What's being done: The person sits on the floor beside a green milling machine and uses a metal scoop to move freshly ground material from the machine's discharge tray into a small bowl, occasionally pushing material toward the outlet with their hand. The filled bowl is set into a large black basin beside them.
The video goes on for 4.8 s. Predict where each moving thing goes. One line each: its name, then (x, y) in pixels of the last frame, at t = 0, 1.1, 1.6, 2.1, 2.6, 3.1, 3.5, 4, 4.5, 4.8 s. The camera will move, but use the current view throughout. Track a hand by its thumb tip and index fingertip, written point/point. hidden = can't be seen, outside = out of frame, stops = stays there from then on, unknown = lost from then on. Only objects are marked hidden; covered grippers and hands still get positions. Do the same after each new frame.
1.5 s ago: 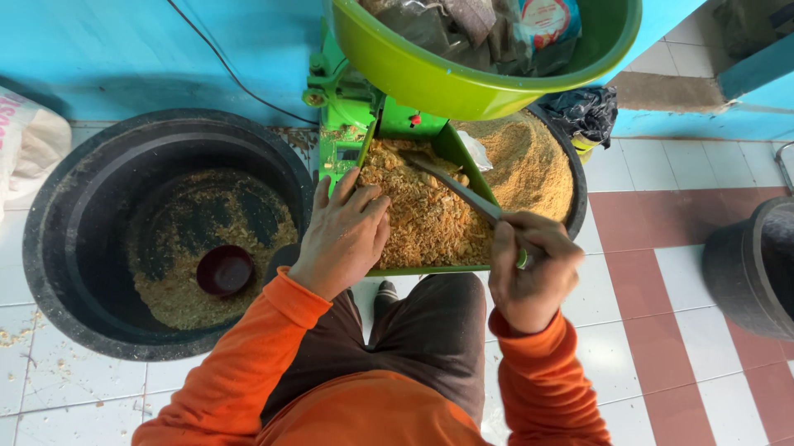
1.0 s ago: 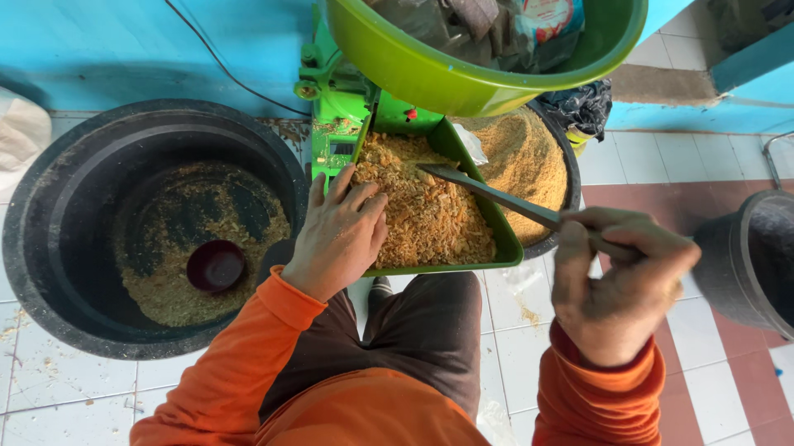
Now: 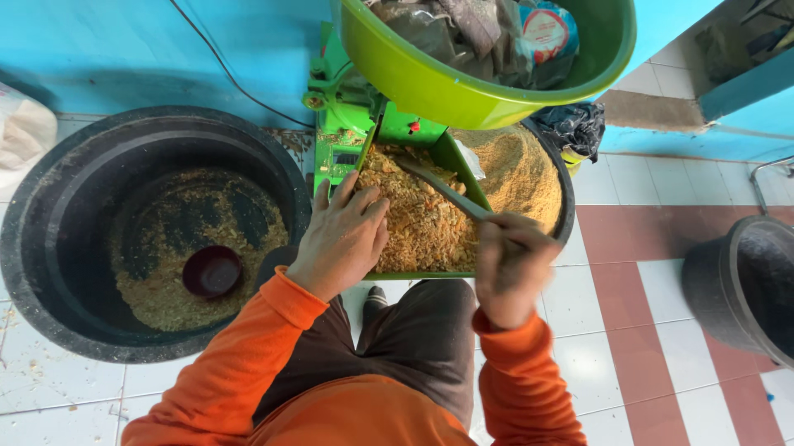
long wooden spatula: (459, 199) (474, 212) (454, 193) (497, 209) (463, 199) (520, 222) (463, 206) (457, 202) (456, 197) (490, 217)
left hand: (382, 225)/(382, 202) (381, 137)/(383, 140) (378, 135)/(385, 134) (407, 137)/(415, 133) (360, 210)/(371, 190) (385, 240)/(387, 217) (396, 237)/(397, 214) (393, 233)/(391, 208) stops
right hand: (484, 222)/(508, 229) (495, 231)/(523, 240) (475, 224)/(499, 225) (530, 229)/(574, 231) (488, 230)/(512, 236) (563, 244)/(599, 249) (486, 234)/(506, 242) (486, 237)/(507, 239) (481, 230)/(496, 234) (526, 243)/(548, 246)

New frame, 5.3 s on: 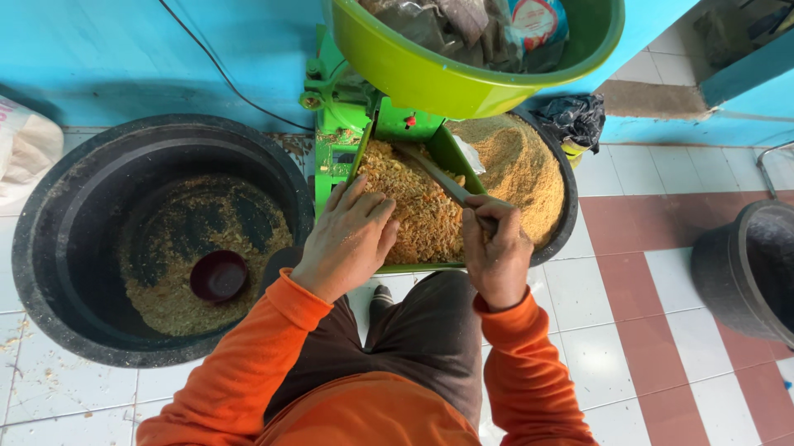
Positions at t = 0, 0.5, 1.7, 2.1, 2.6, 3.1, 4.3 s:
long wooden spatula: (447, 183) (464, 185) (454, 192) (462, 197) (475, 199) (444, 187) (466, 198)
right hand: (473, 217)/(488, 217) (494, 212)/(507, 211) (473, 217)/(493, 219) (479, 225)/(495, 226) (499, 227)/(516, 228) (470, 218)/(484, 216) (490, 228)/(504, 229)

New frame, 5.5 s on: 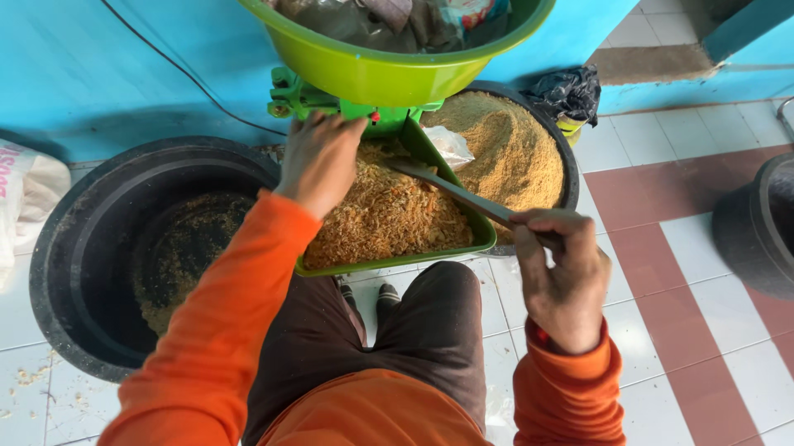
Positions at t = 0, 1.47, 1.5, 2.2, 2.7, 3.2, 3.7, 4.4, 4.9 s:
long wooden spatula: (471, 199) (434, 187) (441, 191) (449, 189) (466, 186) (489, 197) (452, 193) (421, 180) (436, 197)
left hand: (349, 145)/(360, 130) (357, 219)/(351, 196) (357, 218)/(351, 196) (365, 196)/(358, 171) (374, 204)/(362, 192) (385, 211)/(370, 182) (381, 214)/(364, 186) (382, 217)/(367, 189) (384, 220)/(369, 192)
right hand: (515, 227)/(530, 222) (461, 226)/(470, 223) (467, 225)/(478, 223) (487, 216)/(504, 207) (508, 216)/(540, 201) (552, 211)/(572, 212) (486, 217)/(500, 214) (464, 223)/(472, 222) (480, 221)/(486, 221)

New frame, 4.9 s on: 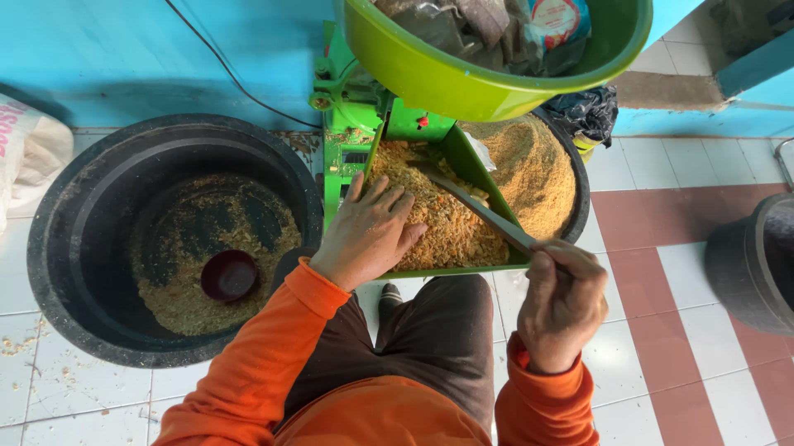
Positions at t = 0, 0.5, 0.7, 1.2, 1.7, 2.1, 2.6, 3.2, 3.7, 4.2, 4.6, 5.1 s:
long wooden spatula: (486, 213) (464, 193) (502, 212) (475, 205) (526, 226) (473, 202) (479, 213) (549, 232) (509, 217) (462, 190) (491, 204) (530, 222)
right hand: (530, 242)/(538, 243) (507, 232)/(516, 229) (536, 242)/(547, 240) (511, 236)/(518, 232) (584, 260)/(603, 262) (501, 242)/(510, 238) (514, 253)/(519, 248) (616, 272)/(647, 271) (554, 238)/(564, 232) (478, 229)/(482, 221) (530, 234)/(532, 228) (597, 252)/(623, 251)

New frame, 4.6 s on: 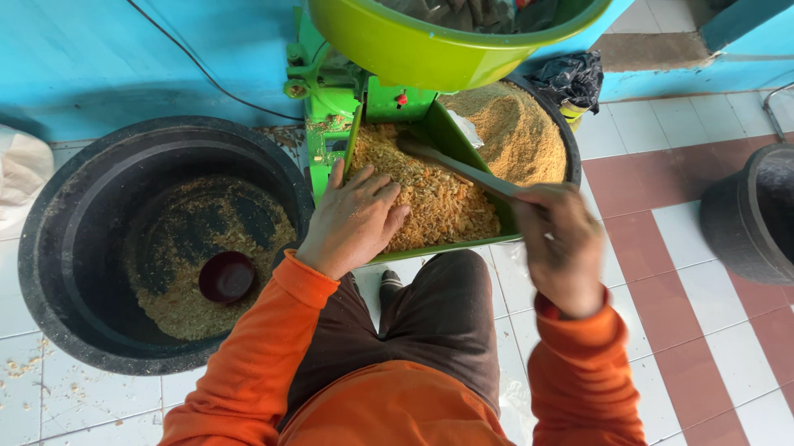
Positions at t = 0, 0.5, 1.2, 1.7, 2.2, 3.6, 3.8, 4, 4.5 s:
long wooden spatula: (476, 176) (518, 189) (486, 176) (486, 189) (469, 169) (454, 169) (484, 191) (449, 166) (589, 206)
right hand: (518, 202)/(520, 196) (587, 213)/(612, 209) (550, 202)/(562, 195) (522, 215)/(537, 210) (521, 199)/(534, 196) (490, 203)/(497, 197) (523, 221)/(535, 219) (473, 200)/(480, 194) (686, 203)/(699, 192)

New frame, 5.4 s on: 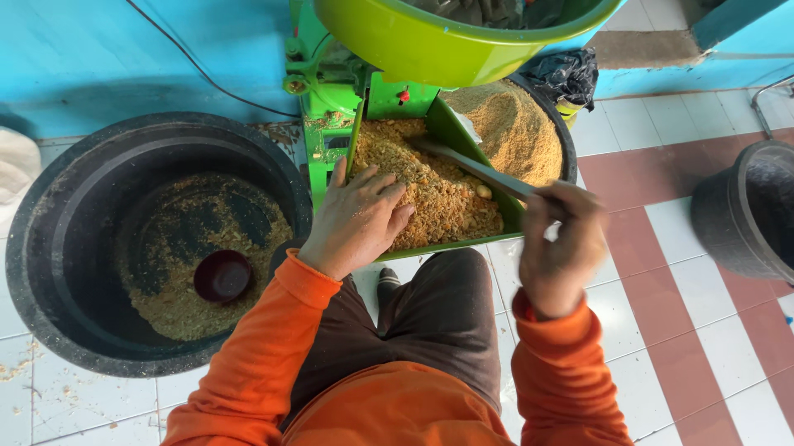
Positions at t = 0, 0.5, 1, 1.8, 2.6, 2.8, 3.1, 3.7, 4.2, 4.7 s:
long wooden spatula: (489, 173) (448, 165) (460, 164) (509, 210) (477, 175) (463, 170) (465, 165) (457, 159) (451, 159) (458, 169)
right hand: (527, 192)/(542, 184) (490, 206)/(495, 200) (502, 203)/(509, 196) (561, 241)/(574, 241) (521, 214)/(529, 208) (501, 210)/(508, 201) (508, 205)/(515, 201) (490, 196)/(496, 189) (485, 194)/(489, 189) (485, 205)/(493, 200)

